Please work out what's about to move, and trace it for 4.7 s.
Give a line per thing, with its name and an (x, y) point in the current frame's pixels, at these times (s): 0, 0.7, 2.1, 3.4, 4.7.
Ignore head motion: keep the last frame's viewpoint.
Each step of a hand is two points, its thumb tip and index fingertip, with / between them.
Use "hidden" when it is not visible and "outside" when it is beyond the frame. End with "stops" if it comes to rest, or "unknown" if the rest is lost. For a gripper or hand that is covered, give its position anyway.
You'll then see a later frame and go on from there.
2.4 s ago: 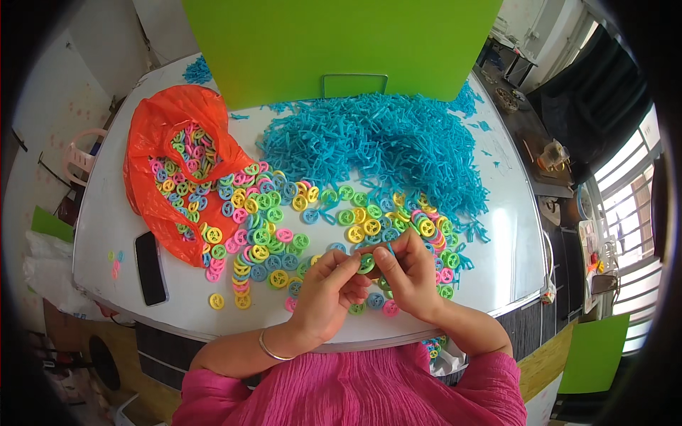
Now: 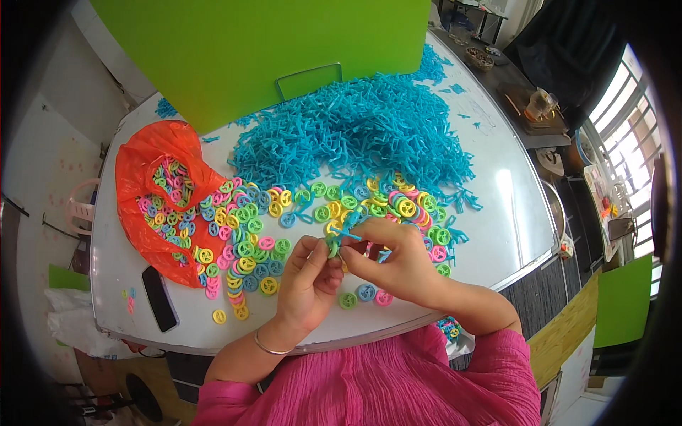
green plastic wheel: (332, 248) (340, 255) (332, 229) hidden hidden
teal plastic toy frame: (344, 231) (360, 248) (340, 242) hidden hidden
teal plastic toy frame: (303, 216) (303, 216) (303, 216) (303, 216) (356, 228)
left hand: (315, 244)/(317, 246) (326, 257)/(326, 252) (324, 236)/(332, 230) (276, 215)/(275, 208) (287, 216)/(287, 201)
right hand: (346, 256)/(349, 242) (359, 265)/(359, 250) (352, 238)/(346, 228) (458, 320)/(446, 306) (353, 243)/(340, 223)

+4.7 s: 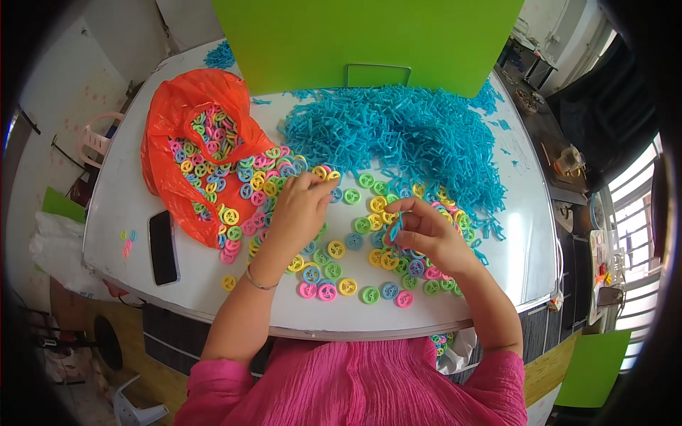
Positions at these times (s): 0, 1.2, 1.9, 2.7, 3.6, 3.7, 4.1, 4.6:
light blue plastic wheel: (335, 195) (376, 238) (375, 240) (388, 233) (384, 220) (385, 219) (384, 223) (384, 228)
teal plastic toy frame: (395, 227) hidden (386, 249) (399, 253) (383, 243) (383, 238) (385, 245) (382, 246)
left hand: (331, 197)/(336, 183) (370, 225)/(369, 237) (368, 229)/(366, 239) (386, 234)/(381, 239) (377, 234)/(378, 234) (377, 231)/(378, 225) (376, 236)/(375, 229) (370, 234)/(375, 224)
right hand: (396, 239)/(387, 218) (389, 245)/(385, 227) (387, 239)/(382, 236) (400, 223)/(385, 214) (401, 235)/(400, 219) (398, 235)/(398, 221) (400, 232)/(398, 225) (404, 243)/(396, 235)

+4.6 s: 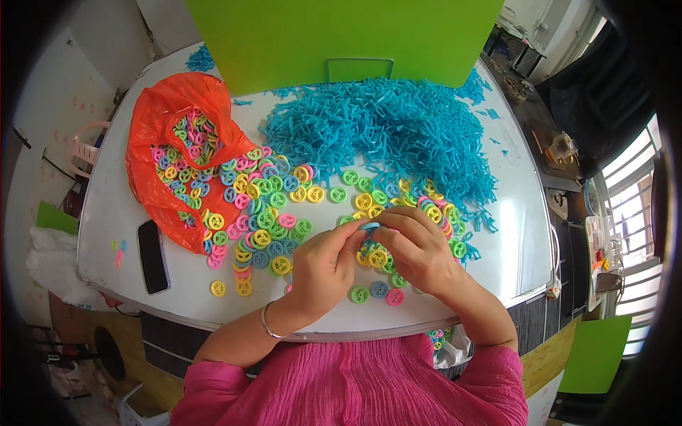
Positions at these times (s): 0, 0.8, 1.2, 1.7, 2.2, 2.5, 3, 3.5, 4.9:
light blue plastic wheel: (369, 227) (364, 233) (367, 236) (367, 249) (355, 222) (359, 228) (365, 237) (371, 246) hidden
teal plastic toy frame: (369, 245) (364, 259) (366, 261) (368, 271) (362, 247) (395, 250) (391, 216) (379, 223) (379, 238)
light blue plastic wheel: (290, 183) (290, 183) (290, 183) (290, 183) (290, 183) (290, 183) (311, 187) (361, 219) (370, 232)
left hand: (355, 234)/(360, 223) (362, 236)/(366, 228) (362, 236)/(371, 230) (359, 244)/(367, 236) (345, 217)/(357, 225) (343, 207)/(344, 207) (315, 198)/(309, 182) (352, 219)/(359, 210) (359, 230)/(364, 217)
right hand: (391, 241)/(382, 234) (386, 241)/(387, 222) (388, 247)/(383, 246) (387, 255)/(382, 251) (395, 258)/(382, 249) (394, 258)/(390, 240) (389, 227)/(381, 219) (378, 234)/(373, 226) (376, 249)/(373, 222)

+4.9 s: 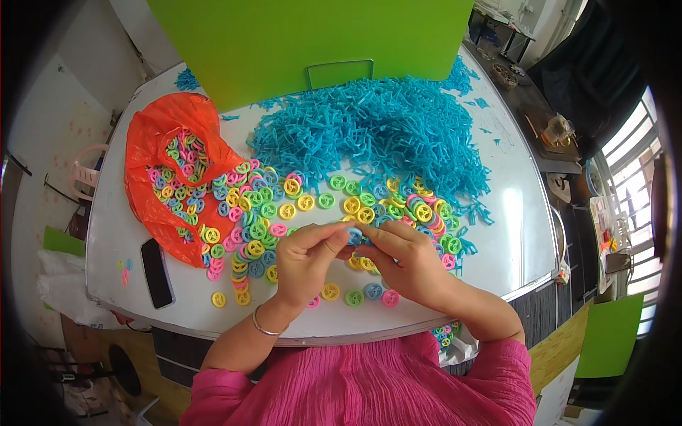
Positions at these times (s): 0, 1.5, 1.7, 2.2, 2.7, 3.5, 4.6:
green plastic wheel: hidden (279, 187) (295, 188) (325, 205) (334, 212) (336, 212) (348, 219)
teal plastic toy frame: hidden hidden hidden (368, 192) (357, 223) (366, 217) hidden
left hand: (344, 234)/(349, 221) (280, 193)/(270, 190) (296, 194)/(287, 192) (318, 207)/(316, 205) (322, 211)/(321, 207) (326, 213)/(326, 208) (340, 221)/(337, 215)
right hand: (364, 252)/(357, 225) (390, 254)/(377, 232) (329, 171)/(326, 157) (378, 191)/(379, 184) (367, 238)/(353, 201) (374, 219)/(368, 204) (355, 230)/(346, 198)

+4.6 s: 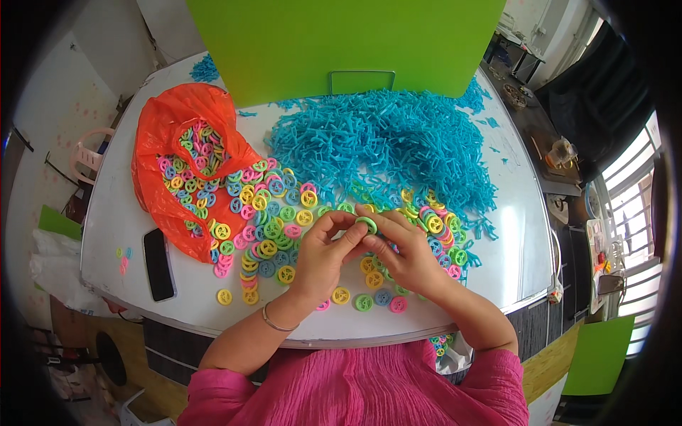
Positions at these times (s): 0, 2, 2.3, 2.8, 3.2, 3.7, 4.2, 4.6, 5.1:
green plastic wheel: (365, 226) (363, 231) (365, 234) (368, 236) (370, 236) (361, 226) (371, 262) (401, 254) (394, 266)
teal plastic toy frame: hidden (376, 238) (379, 236) (379, 241) (384, 239) (366, 238) (380, 236) (389, 227) (395, 230)
green plastic wheel: hidden (326, 213) (326, 213) (326, 213) (326, 213) (326, 213) (326, 213) (331, 212) (371, 240)
left hand: (358, 227)/(355, 221) (353, 231)/(356, 223) (355, 234)/(358, 229) (356, 239)/(362, 225) (357, 239)/(364, 224) (349, 223)/(359, 225) (311, 205)/(304, 190) (332, 218)/(329, 202) (359, 229)/(366, 235)
right hand: (373, 237)/(366, 205) (370, 249)/(366, 243) (373, 246)/(370, 238) (372, 250)/(375, 229) (377, 247)/(378, 224) (399, 242)/(388, 217) (388, 236)/(376, 233) (394, 222)/(385, 223) (384, 233)/(381, 233)

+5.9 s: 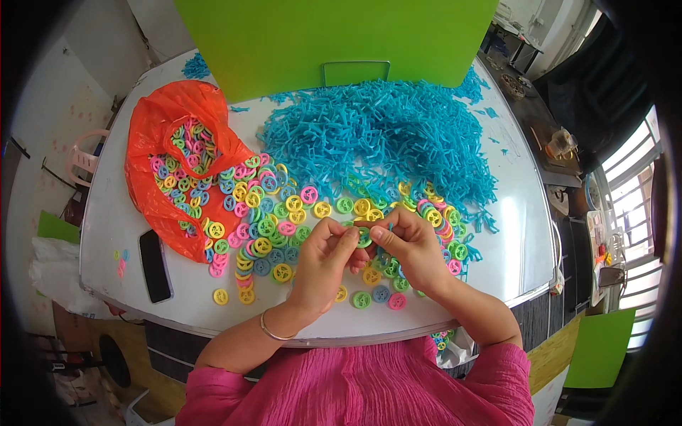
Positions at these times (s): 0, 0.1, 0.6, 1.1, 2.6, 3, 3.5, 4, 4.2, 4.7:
green plastic wheel: (362, 237) (363, 239) (364, 240) (438, 315) hidden hidden hidden hidden hidden hidden
pink plastic wheel: (309, 195) (309, 195) (309, 195) (309, 195) (346, 211) (388, 249) (353, 214) (360, 221) (356, 231) (358, 227)
teal plastic toy frame: hidden hidden hidden hidden (398, 232) (389, 227) (375, 221) (369, 230) (369, 226) (368, 243)
left hand: (354, 232)/(351, 237) (356, 233)/(353, 239) (350, 226)/(355, 231) (300, 203)/(293, 191) (343, 213)/(346, 209) (384, 255)/(387, 244) (344, 216)/(349, 207) (349, 222)/(357, 226) (345, 219)/(359, 230) (345, 221)/(359, 241)
right hand: (375, 229)/(377, 234) (376, 230)/(378, 234) (377, 227)/(376, 233) (443, 303)/(435, 300) (399, 180)/(373, 196) (393, 187)/(378, 178) (373, 233)/(366, 205) (376, 231)/(370, 214) (376, 234)/(367, 218) (372, 244)/(362, 215)

